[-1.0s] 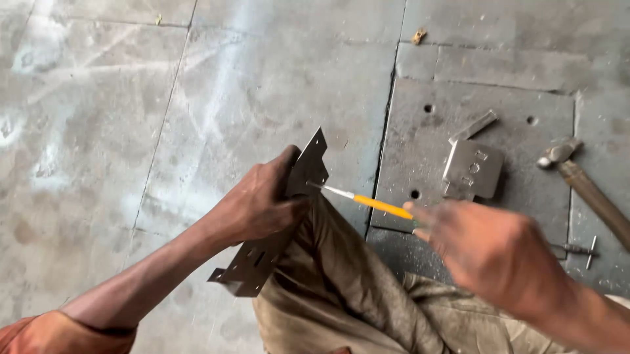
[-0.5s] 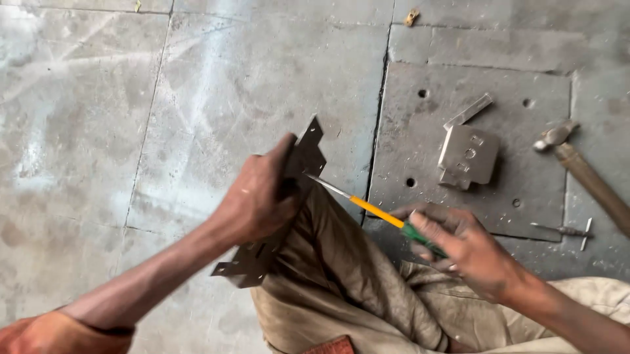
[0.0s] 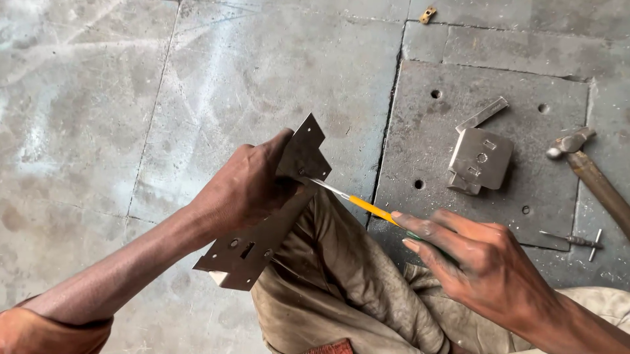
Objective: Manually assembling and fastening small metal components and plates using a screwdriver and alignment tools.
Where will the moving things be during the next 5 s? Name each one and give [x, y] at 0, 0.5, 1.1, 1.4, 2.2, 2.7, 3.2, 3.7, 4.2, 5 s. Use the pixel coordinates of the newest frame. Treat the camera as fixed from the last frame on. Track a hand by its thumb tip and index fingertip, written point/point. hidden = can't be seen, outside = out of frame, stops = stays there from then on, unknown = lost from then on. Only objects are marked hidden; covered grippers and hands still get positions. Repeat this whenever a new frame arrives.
dark metal lock plate: [271, 208] [272, 210] [270, 211] [277, 215] [277, 220] [285, 230] [277, 199] [279, 204] stops
yellow and green screwdriver: [384, 215] [382, 212] [376, 213] [383, 223] [388, 218] [402, 226] [364, 242] [357, 246] [361, 244] [366, 240]
left hand: [305, 185]/[297, 148] [304, 184]/[300, 144] [291, 191]/[296, 154] [292, 195]/[298, 156] [294, 193]/[297, 160] [298, 199]/[298, 144] [276, 176]/[285, 129] [282, 175]/[292, 139] [282, 175]/[288, 127] [287, 182]/[289, 136]
right hand: [414, 251]/[396, 214] [443, 246]/[407, 222] [433, 247]/[398, 221] [414, 235]/[409, 212] [420, 243]/[408, 224] [419, 219]/[406, 219] [402, 264]/[386, 237] [422, 268]/[382, 253] [416, 285]/[397, 258] [415, 256]/[399, 221]

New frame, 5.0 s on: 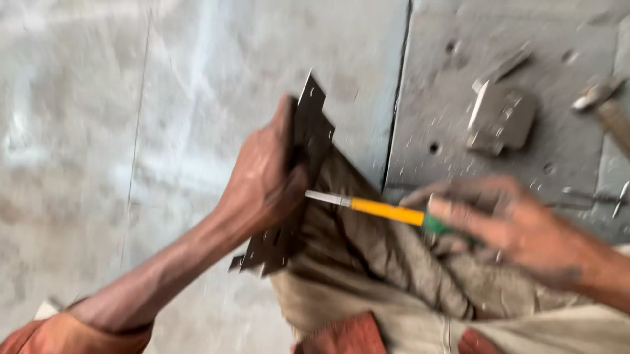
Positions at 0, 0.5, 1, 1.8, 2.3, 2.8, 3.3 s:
dark metal lock plate: [293, 179] [300, 165] [302, 162] [288, 184] [281, 179] [299, 190] [317, 201]
yellow and green screwdriver: [394, 212] [393, 206] [391, 205] [407, 179] [391, 173] outside outside
left hand: [299, 151]/[300, 97] [292, 144]/[297, 103] [296, 146]/[292, 81] [307, 158]/[297, 120] [305, 156]/[294, 121] unknown
right hand: [442, 227]/[423, 190] [430, 223]/[412, 211] [458, 236]/[424, 222] [449, 221]/[424, 190] [433, 205]/[412, 175] outside [372, 207]/[363, 202]

